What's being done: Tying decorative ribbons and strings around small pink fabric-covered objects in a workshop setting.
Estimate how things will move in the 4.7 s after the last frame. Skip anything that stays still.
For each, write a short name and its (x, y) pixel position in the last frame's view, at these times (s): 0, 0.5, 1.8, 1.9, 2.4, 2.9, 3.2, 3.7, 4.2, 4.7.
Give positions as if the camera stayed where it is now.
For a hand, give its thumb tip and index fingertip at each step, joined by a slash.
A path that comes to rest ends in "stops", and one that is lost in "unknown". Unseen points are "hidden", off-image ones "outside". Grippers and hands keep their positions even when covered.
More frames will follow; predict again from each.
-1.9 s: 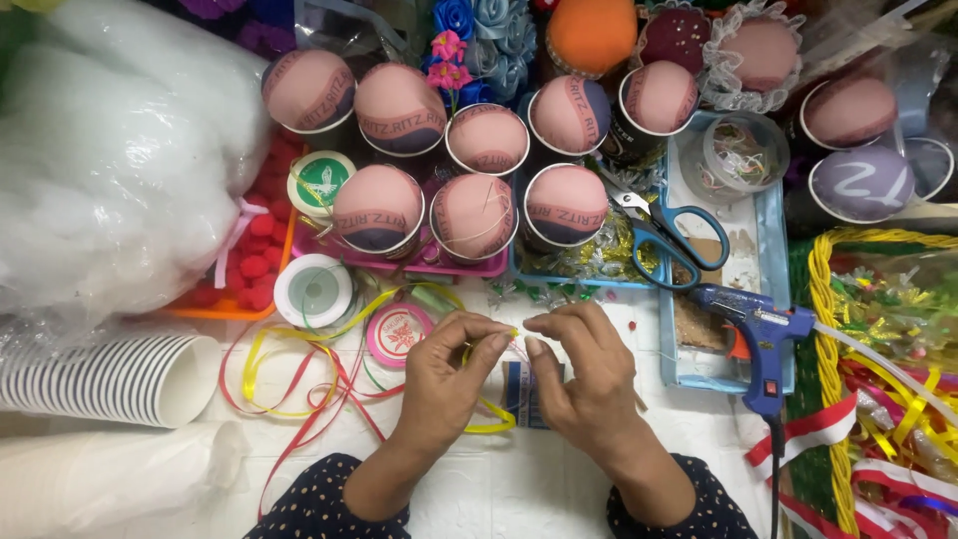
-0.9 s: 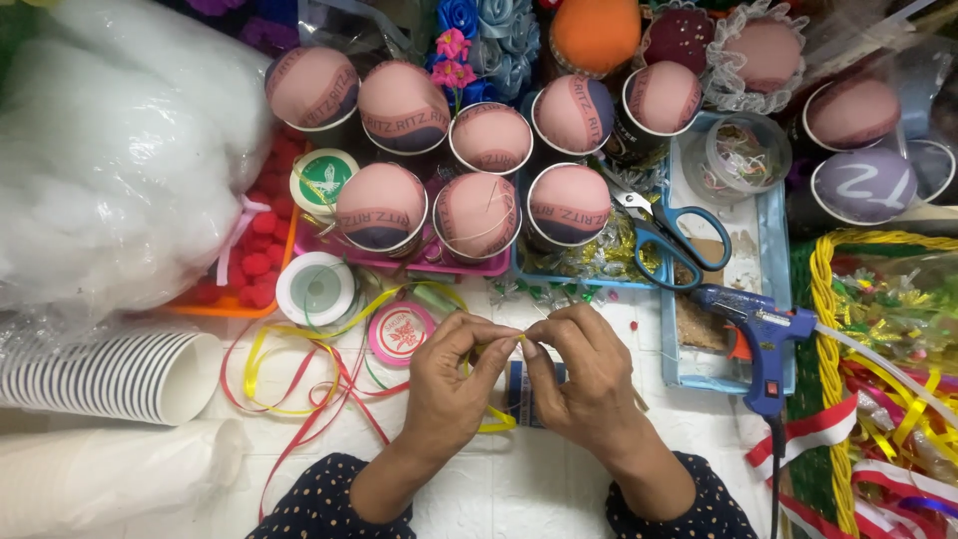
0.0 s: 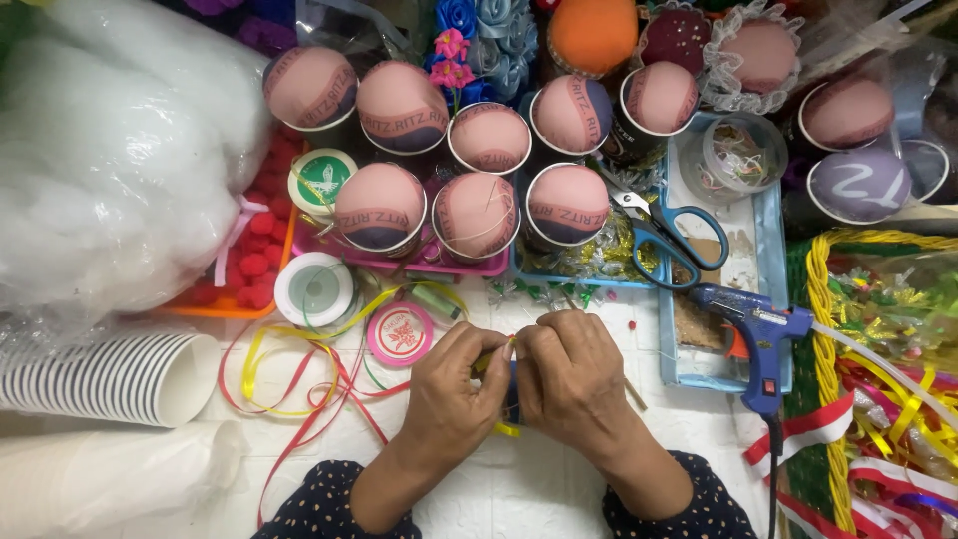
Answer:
thin yellow ribbon: (509, 341) (511, 339) (514, 342) (518, 340) (512, 347) (517, 342) (513, 342) (511, 347) (511, 441) (516, 436)
left hand: (501, 345)/(505, 353) (503, 343)/(506, 348) (507, 342)/(510, 348) (510, 345)/(513, 348) (515, 356)/(517, 352) (510, 350)/(510, 358) (507, 353)/(510, 361) (507, 358)/(508, 369) (507, 360)/(505, 374) (502, 350)/(502, 366)

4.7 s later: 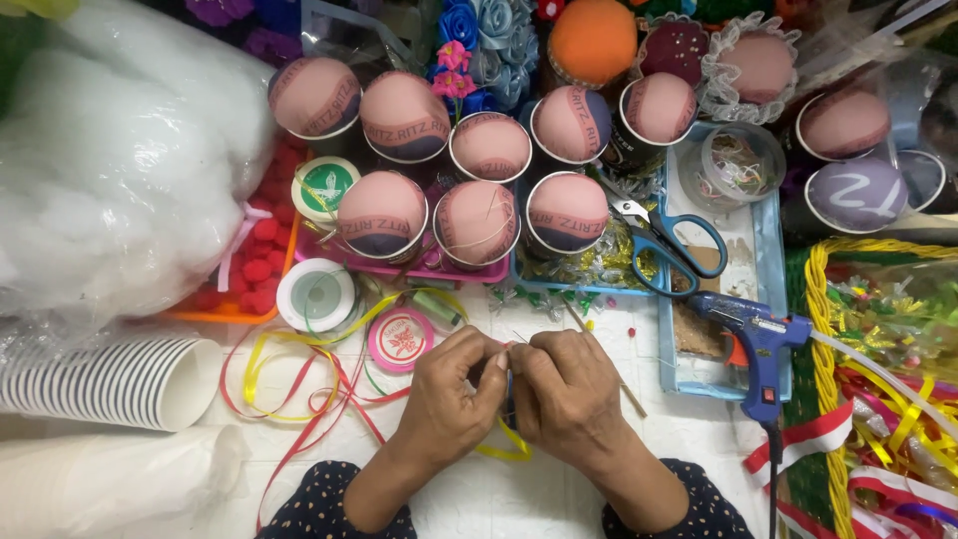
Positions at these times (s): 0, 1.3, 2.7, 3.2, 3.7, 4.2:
thin yellow ribbon: (515, 442) (516, 433) (500, 439) (493, 435) (501, 437) (519, 404)
left hand: (502, 356)/(502, 371) (512, 355)/(515, 357) stops
right hand: (522, 357)/(516, 351) (531, 346)/(533, 351) (532, 349)/(524, 348) (534, 353)/(519, 343) (529, 346)/(528, 348) (531, 345)/(536, 358)

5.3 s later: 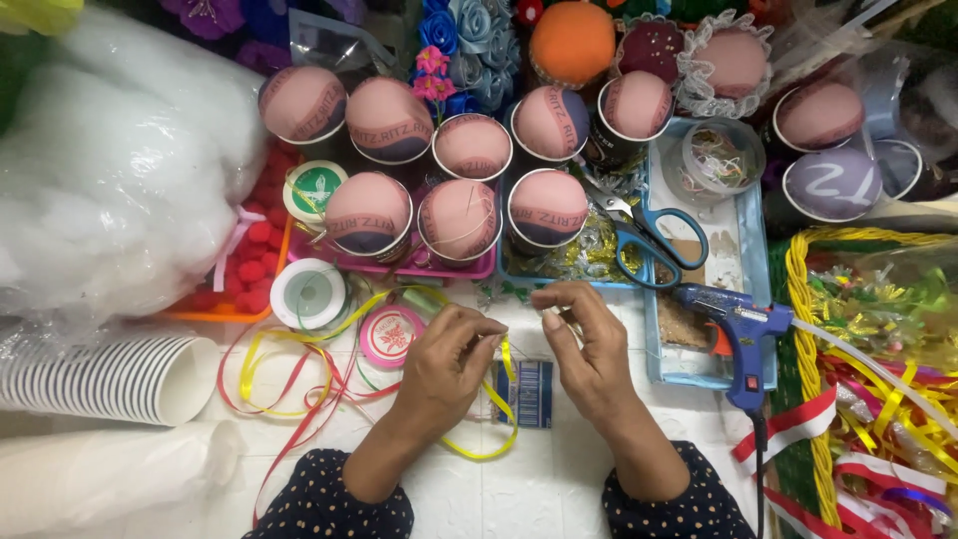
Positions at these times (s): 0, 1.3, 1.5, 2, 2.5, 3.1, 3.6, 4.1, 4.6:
thin yellow ribbon: (506, 359) (538, 242) (510, 231) (427, 215) (305, 203) (517, 259) (523, 259) (532, 253) (539, 252)
sewing needle with thread: hidden hidden (537, 257) (558, 238) (709, 261) hidden hidden (537, 216) (547, 211)
left hand: (494, 334)/(504, 330) (523, 213)/(531, 204) (502, 204)/(511, 202) (417, 174)/(431, 181) (270, 124)/(270, 109) (509, 233)/(519, 238) (516, 234)/(525, 237) (531, 235)/(539, 250) (530, 246)/(551, 237)
right hand: (553, 309)/(535, 297) (552, 238)/(517, 247) (554, 262)/(536, 280) (591, 255)/(577, 285) (746, 258)/(727, 287) (626, 254)/(612, 219) (546, 268)/(525, 219) (545, 243)/(543, 230) (551, 236)/(553, 232)

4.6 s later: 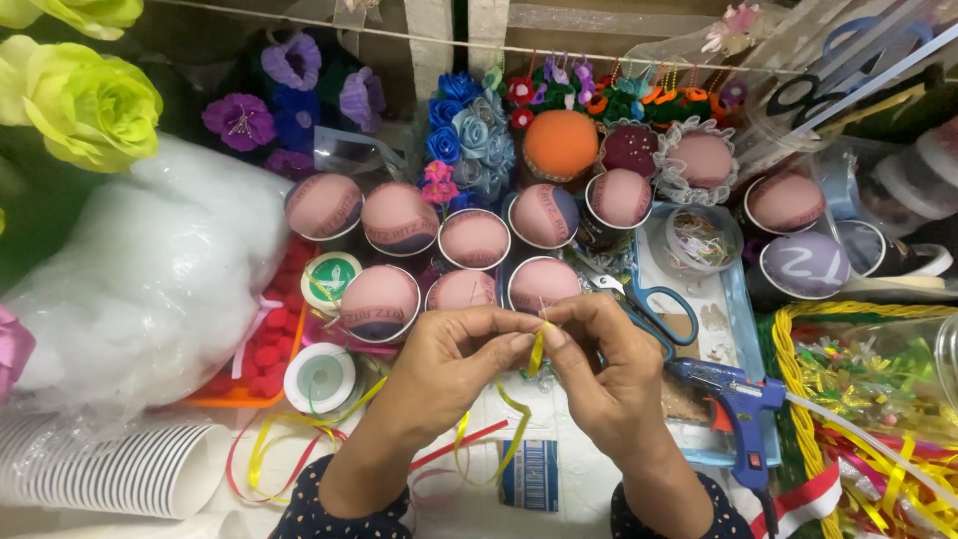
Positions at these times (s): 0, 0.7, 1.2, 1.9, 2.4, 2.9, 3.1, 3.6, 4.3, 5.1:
thin yellow ribbon: (537, 344) (550, 329) (541, 320) (537, 332) (531, 323) (518, 332) (516, 332) (521, 324) (531, 321) (536, 321)
sewing needle with thread: (543, 308) (547, 307) (542, 307) (536, 307) (530, 306) (524, 301) (523, 301) hidden hidden hidden
left hand: (529, 340)/(549, 329) (549, 346)/(553, 324) (527, 324)/(540, 313) (536, 330)/(541, 325) (526, 324)/(529, 330) (521, 315)/(531, 316) (519, 316)/(530, 316) (516, 316)/(527, 317) (526, 314)/(533, 311) (531, 322)/(537, 306)
right hand: (548, 331)/(550, 326) (562, 322)/(566, 324) (564, 323)/(553, 310) (553, 321)/(554, 326) (550, 324)/(544, 332) (552, 323)/(535, 316) (551, 323)/(534, 315) (544, 320)/(537, 313) (532, 333)/(536, 343) (522, 335)/(515, 334)

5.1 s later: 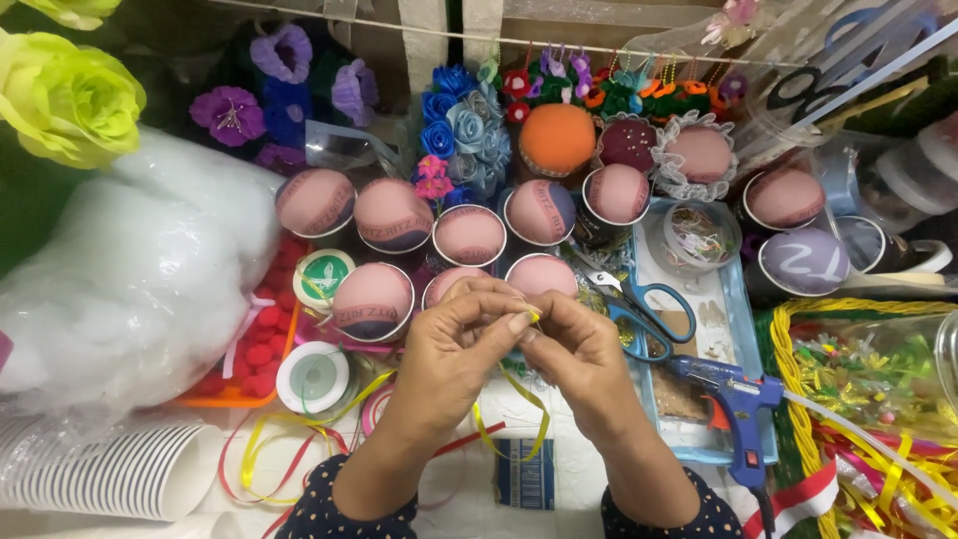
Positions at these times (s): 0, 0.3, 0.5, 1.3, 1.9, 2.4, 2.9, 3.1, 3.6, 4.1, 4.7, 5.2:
thin yellow ribbon: (531, 317) (527, 318) (532, 316) (525, 314) (534, 319) (531, 329) (521, 334) (520, 337) (531, 327) (532, 326) (526, 333) (522, 330)
left hand: (526, 319)/(532, 302) (521, 316)/(527, 300) (523, 320)/(533, 313) (514, 314)/(522, 315) (524, 321)/(535, 314) (517, 326)/(536, 308) (515, 332)/(518, 335) (507, 335)/(516, 338) (518, 328)/(523, 330) (521, 329)/(524, 329) (516, 338)/(513, 343) (516, 337)/(508, 349)
right hand: (518, 332)/(510, 331) (517, 338)/(516, 351) (517, 333)/(531, 356) (551, 323)/(554, 329) (541, 322)/(540, 332) (546, 329)/(546, 342) (545, 338)/(538, 344) (545, 338)/(538, 346) (539, 328)/(543, 340) (539, 331)/(541, 340) (543, 338)/(541, 345) (546, 336)/(537, 342)

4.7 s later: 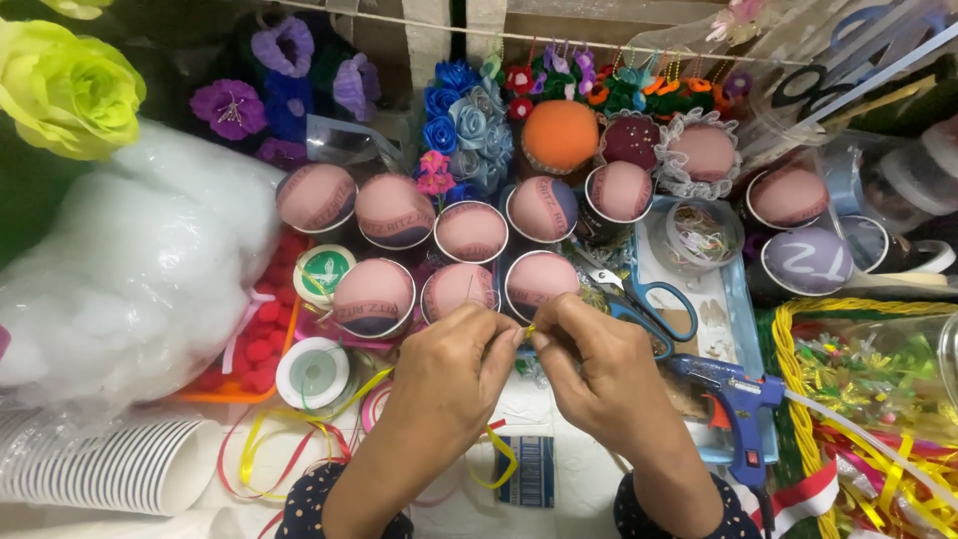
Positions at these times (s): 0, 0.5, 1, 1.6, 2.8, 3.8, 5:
thin yellow ribbon: (528, 331) (524, 328) (524, 322) (518, 312) (528, 328) (541, 332) (519, 323)
left hand: (518, 335)/(515, 341) (518, 335)/(509, 347) (518, 331)/(515, 336) (507, 319)/(511, 322) (523, 327)/(521, 339) (531, 340)/(538, 341) (507, 329)/(513, 342)
right hand: (545, 336)/(544, 343) (548, 334)/(540, 340) (549, 328)/(538, 341) (536, 335)/(521, 318) (543, 334)/(541, 337) (557, 335)/(559, 341) (541, 329)/(525, 321)

